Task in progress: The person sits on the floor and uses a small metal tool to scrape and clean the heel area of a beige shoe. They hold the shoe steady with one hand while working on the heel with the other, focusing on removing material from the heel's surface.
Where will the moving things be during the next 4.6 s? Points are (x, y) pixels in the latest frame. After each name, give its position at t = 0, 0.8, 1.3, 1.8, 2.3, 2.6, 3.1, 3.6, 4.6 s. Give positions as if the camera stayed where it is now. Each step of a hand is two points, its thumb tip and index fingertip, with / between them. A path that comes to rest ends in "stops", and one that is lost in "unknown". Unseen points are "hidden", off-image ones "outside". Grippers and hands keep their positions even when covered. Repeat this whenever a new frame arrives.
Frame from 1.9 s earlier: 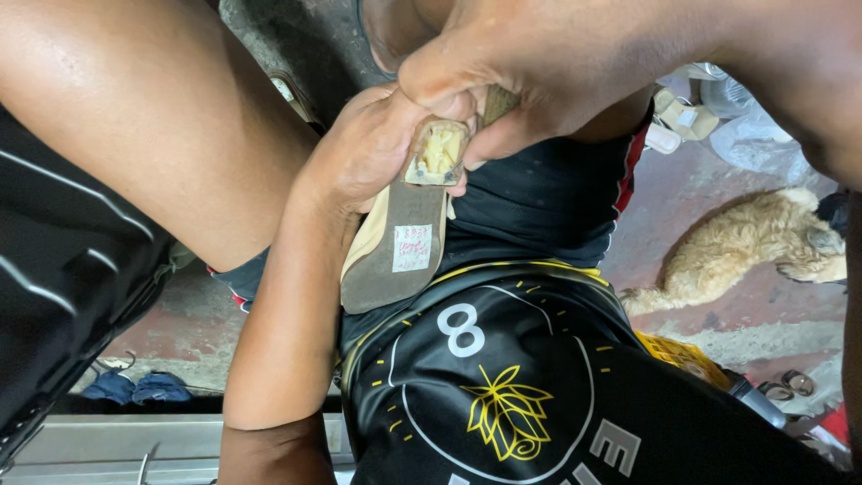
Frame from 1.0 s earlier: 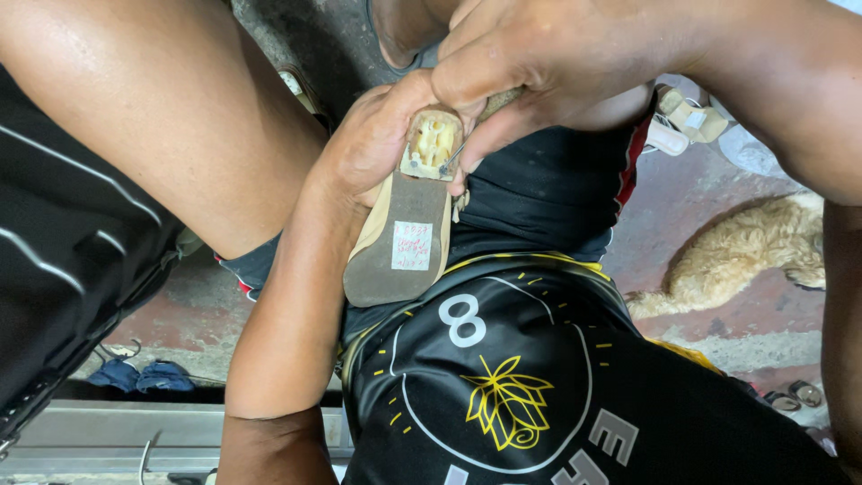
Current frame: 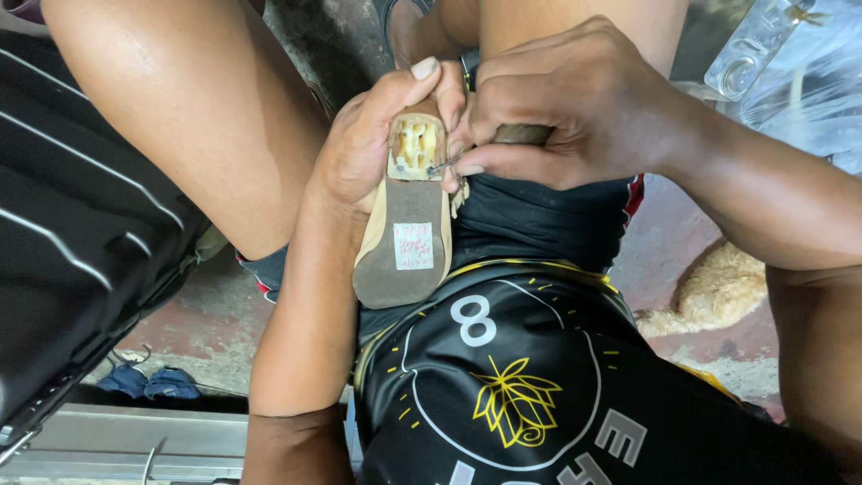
beige heeled shoe: (408, 213) (408, 213) (409, 217) (361, 210) (317, 201) (389, 178) (369, 175) (354, 172) (354, 140)
metal awl with wooden handle: (505, 137) (486, 146) (486, 159) outside (678, 69) (551, 164) (467, 149) (445, 137) (434, 92)
left hand: (424, 55)/(444, 123) (431, 70)/(455, 123) (434, 76)/(460, 105) (270, 22)/(314, 80) (78, 18)/(175, 39) outside/(305, 44) outside/(295, 49) outside/(279, 49) outside/(285, 30)
right hand: (469, 175)/(487, 145) (480, 170)/(495, 142) (493, 193)/(473, 177) outside outside (539, 168)/(513, 118) (435, 150)/(388, 105) (427, 146)/(358, 93) (409, 126)/(364, 102)

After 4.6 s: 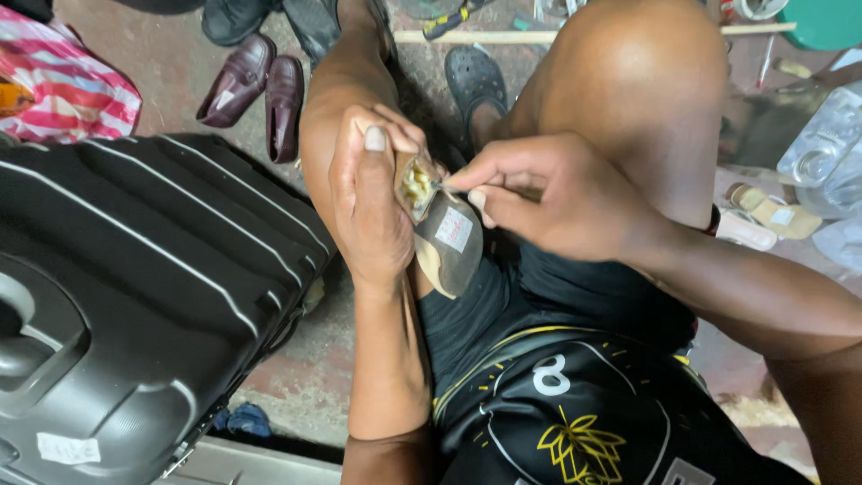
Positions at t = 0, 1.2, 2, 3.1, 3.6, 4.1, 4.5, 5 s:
beige heeled shoe: (439, 218) (450, 222) (445, 230) (437, 226) (436, 250) (440, 241) (437, 242) (439, 248)
metal awl with wooden handle: (496, 187) (499, 198) (495, 199) (491, 197) (500, 199) (506, 202) (497, 204) (480, 199)
left hand: (370, 130)/(402, 151) (363, 124)/(401, 138) (362, 115)/(399, 146) (356, 121)/(398, 147) (400, 117)/(429, 161) (402, 116)/(428, 153) (399, 127)/(430, 164) (429, 130)/(449, 162)
right hand: (477, 209)/(447, 193) (466, 207)/(462, 195) (462, 189)/(467, 190) (473, 198)/(468, 191) (483, 204)/(480, 196) (498, 208)/(476, 189) (496, 213)/(475, 196) (498, 209)/(504, 203)

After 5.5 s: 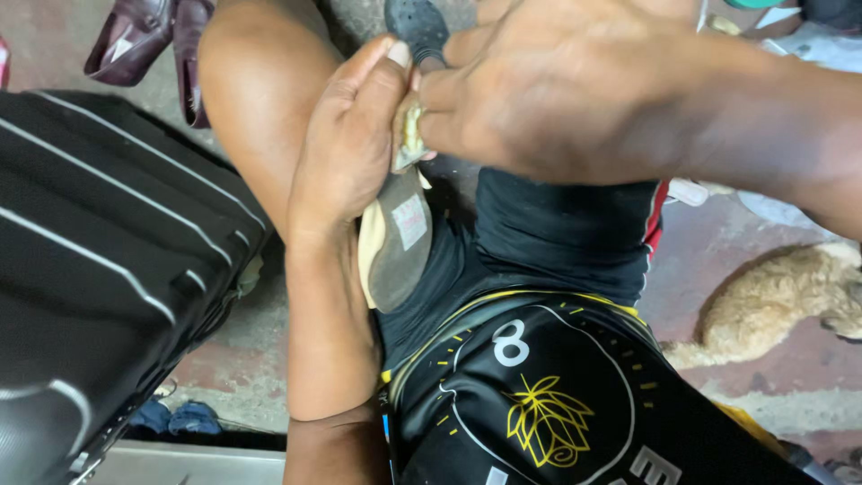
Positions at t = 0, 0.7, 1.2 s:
left hand: (396, 50)/(417, 85) (417, 64)/(445, 96) (415, 51)/(440, 109)
right hand: (468, 142)/(454, 123) (450, 163)/(476, 126) (449, 164)/(480, 128)

